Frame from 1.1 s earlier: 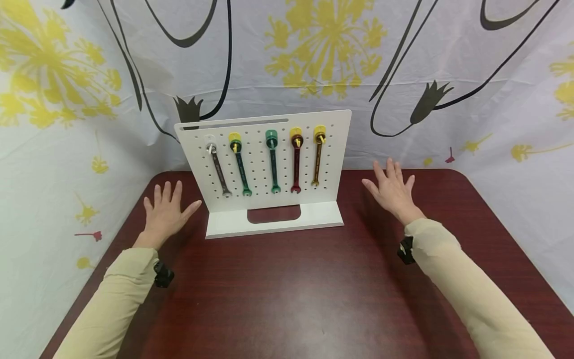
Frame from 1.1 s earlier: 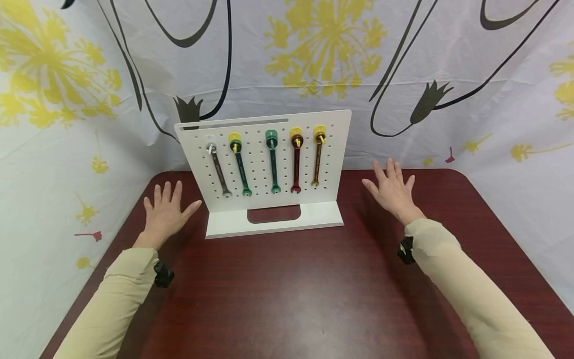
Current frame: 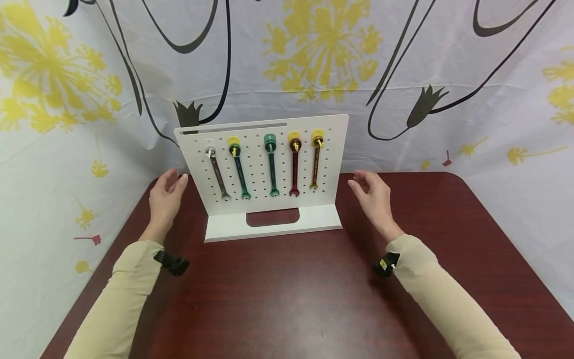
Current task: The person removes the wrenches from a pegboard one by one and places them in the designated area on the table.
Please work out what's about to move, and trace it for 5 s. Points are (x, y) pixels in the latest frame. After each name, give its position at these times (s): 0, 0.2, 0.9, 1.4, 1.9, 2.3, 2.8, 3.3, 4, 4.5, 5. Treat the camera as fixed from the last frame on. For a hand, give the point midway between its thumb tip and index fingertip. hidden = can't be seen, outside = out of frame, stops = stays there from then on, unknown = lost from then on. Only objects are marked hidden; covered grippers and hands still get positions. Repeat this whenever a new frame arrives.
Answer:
gold wrench: (316, 165) (316, 165) (316, 165) (316, 165) (314, 165) (315, 166) (317, 169) (320, 173) (324, 179) stops
left hand: (185, 172) (188, 164) (195, 164) stops
right hand: (357, 177) (350, 175) (326, 170) (323, 171) (319, 171) (319, 172) (321, 175) (325, 180) (330, 187) (331, 190) (333, 186)

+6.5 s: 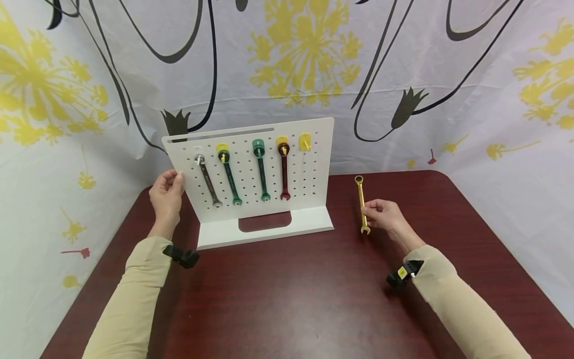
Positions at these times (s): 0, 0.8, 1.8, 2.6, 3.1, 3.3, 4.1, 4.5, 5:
gold wrench: (362, 204) (359, 213) stops
right hand: (368, 209) (365, 217) (365, 218) (365, 220) (366, 220) (366, 220) (365, 220) (365, 219) (358, 202)

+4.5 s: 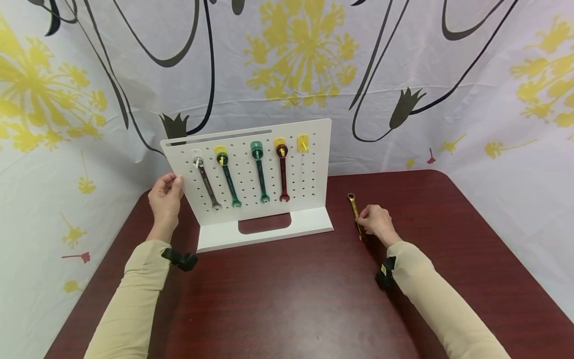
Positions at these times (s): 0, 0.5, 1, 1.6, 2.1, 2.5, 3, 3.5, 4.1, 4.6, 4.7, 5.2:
right hand: (364, 219) (357, 203) (320, 187) (296, 182) (291, 183) (289, 184) (286, 183) (285, 184) (287, 185) (291, 187) stops

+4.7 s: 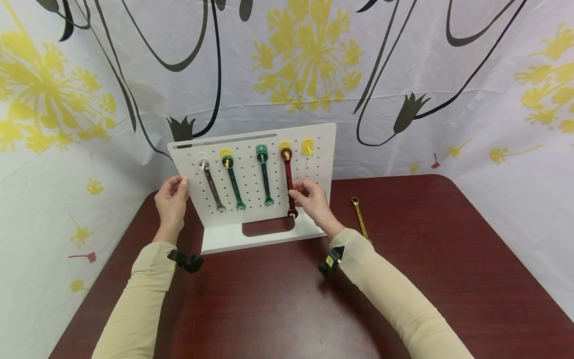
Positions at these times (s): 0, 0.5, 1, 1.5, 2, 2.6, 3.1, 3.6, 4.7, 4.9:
red wrench: (289, 183) (290, 185) (292, 188) (292, 191) (293, 195) (294, 193) (304, 192) (337, 191) (377, 220) (377, 222)
right hand: (295, 190) (296, 193) (298, 195) (299, 198) (299, 201) (300, 199) (310, 199) (342, 199) (382, 222) (383, 224)

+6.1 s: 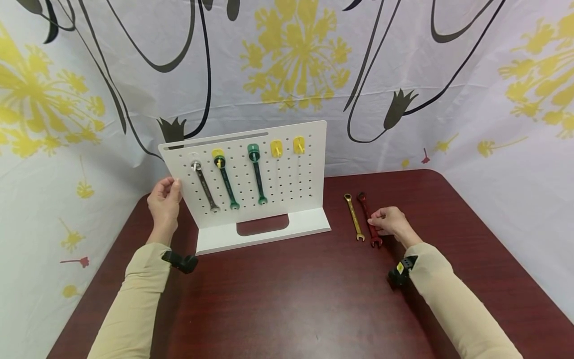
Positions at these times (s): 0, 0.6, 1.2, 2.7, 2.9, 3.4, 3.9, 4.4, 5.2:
right hand: (374, 222) (376, 222) (376, 223) (375, 211) (365, 202) (326, 193) (294, 192) (277, 189) (267, 187)

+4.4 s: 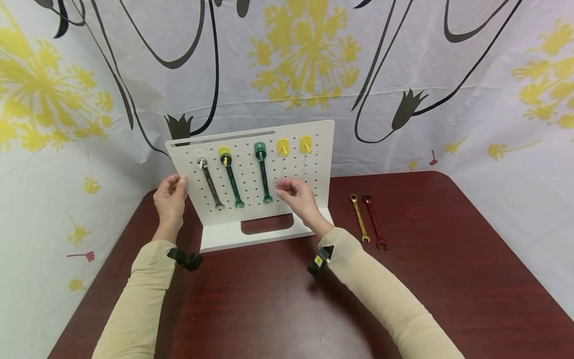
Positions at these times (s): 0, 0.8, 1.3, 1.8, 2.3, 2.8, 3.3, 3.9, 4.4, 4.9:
right hand: (282, 188) (273, 186) (270, 187) (268, 187) (267, 188) (267, 187) (269, 187) (272, 189) stops

